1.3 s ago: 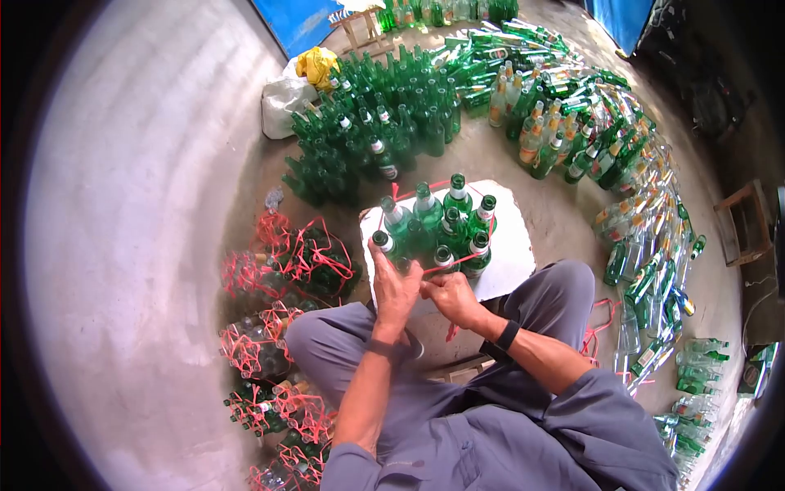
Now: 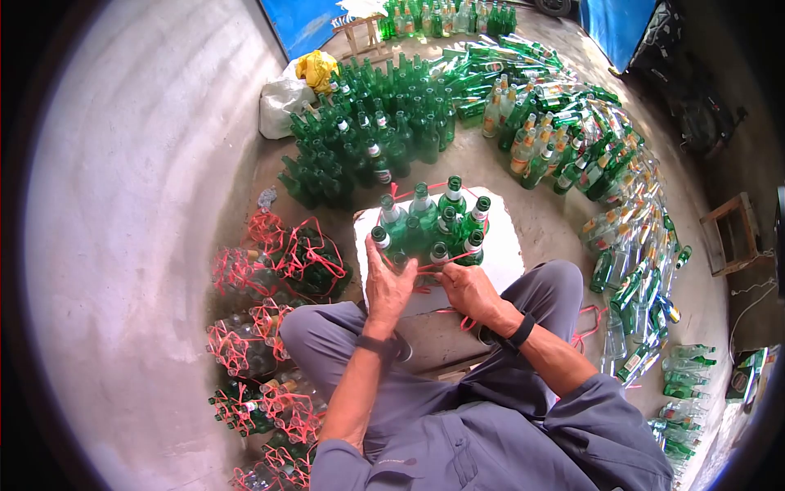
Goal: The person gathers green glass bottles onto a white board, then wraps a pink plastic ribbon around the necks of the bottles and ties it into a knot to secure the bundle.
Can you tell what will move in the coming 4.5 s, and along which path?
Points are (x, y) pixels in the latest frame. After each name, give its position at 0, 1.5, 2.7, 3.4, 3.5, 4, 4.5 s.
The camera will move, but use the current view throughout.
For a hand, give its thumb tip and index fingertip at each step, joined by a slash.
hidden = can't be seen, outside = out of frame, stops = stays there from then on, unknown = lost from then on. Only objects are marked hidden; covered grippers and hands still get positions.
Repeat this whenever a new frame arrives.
pink plastic ribbon: (437, 265) (431, 262) (433, 254) (454, 254) stops
left hand: (415, 263)/(368, 235) (415, 269)/(410, 253) (412, 263)/(416, 255) (434, 266)/(446, 240) (436, 266)/(446, 240) stops
right hand: (439, 276)/(451, 283) (448, 259)/(464, 265) (450, 252)/(460, 255) (456, 256)/(461, 260) (457, 258)/(460, 263) (463, 267)/(460, 270) (456, 261)/(452, 263)

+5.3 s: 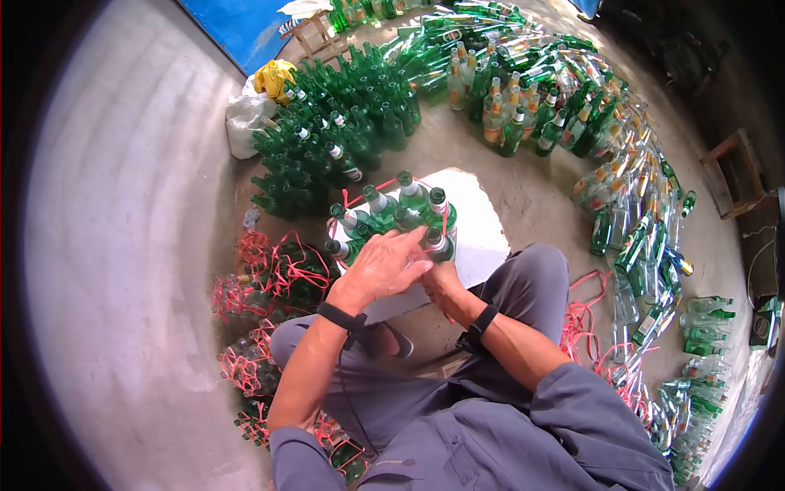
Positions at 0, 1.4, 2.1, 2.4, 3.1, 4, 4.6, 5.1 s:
pink plastic ribbon: (429, 247) (401, 253) (397, 246) (407, 255) (419, 264) (408, 258) (401, 256) (410, 254)
left hand: (428, 266)/(421, 232) (359, 248)/(361, 240) (357, 219)/(353, 215) (353, 218)/(353, 210) (406, 266)/(396, 239) (442, 318)/(446, 301) (438, 328)/(446, 319) (403, 277)/(388, 243)
right hand: (416, 247)/(413, 256) (430, 254)/(436, 275) (436, 264)/(441, 284) (447, 280)/(452, 294) (462, 288)/(471, 302) (462, 311)/(470, 326) (412, 272)/(413, 281) (412, 259)/(414, 273)

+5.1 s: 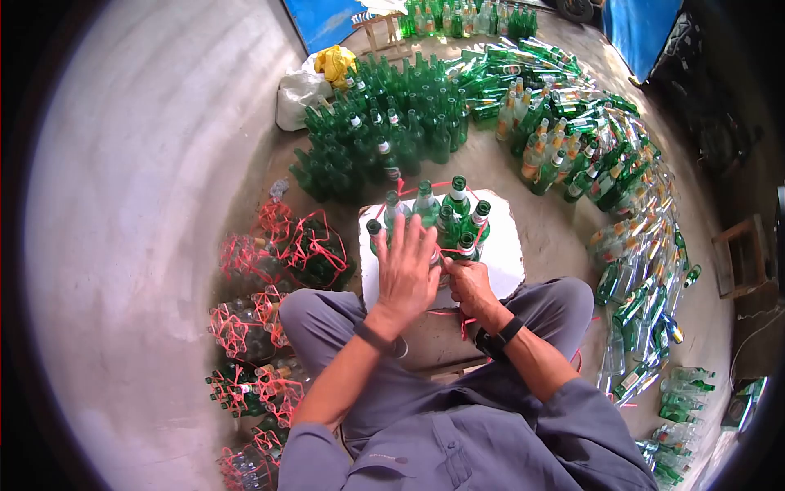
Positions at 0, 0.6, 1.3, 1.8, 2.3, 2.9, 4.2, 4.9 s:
pink plastic ribbon: (444, 253) (447, 260) (451, 257) (455, 244) (457, 249) (476, 238) (467, 231) (465, 222)
left hand: (437, 270)/(434, 234) (440, 264)/(433, 227) (436, 264)/(434, 231) (440, 266)/(434, 233) (438, 262)/(437, 232) (466, 240)/(478, 218) (451, 218)/(451, 215) (445, 198)/(456, 192)
right hand: (445, 258)/(443, 271) (452, 273)/(452, 280) (466, 273)/(478, 285) (475, 226)/(488, 230) (489, 241)/(487, 245) (468, 245)/(477, 253) (479, 238)/(483, 253) (478, 235)/(480, 247)

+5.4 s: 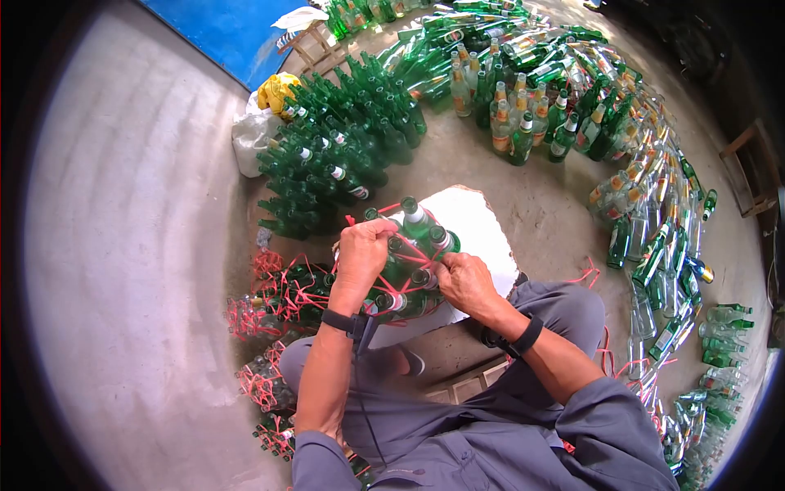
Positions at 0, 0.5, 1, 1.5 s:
pink plastic ribbon: (418, 258) (420, 263) (438, 273) (437, 274)
left hand: (387, 228)/(395, 226) (379, 252)/(385, 235) (433, 283)/(419, 251) (431, 289)/(418, 257)
right hand: (438, 264)/(446, 275) (451, 278)/(454, 285) (456, 279)/(463, 286) (460, 289)/(467, 297)

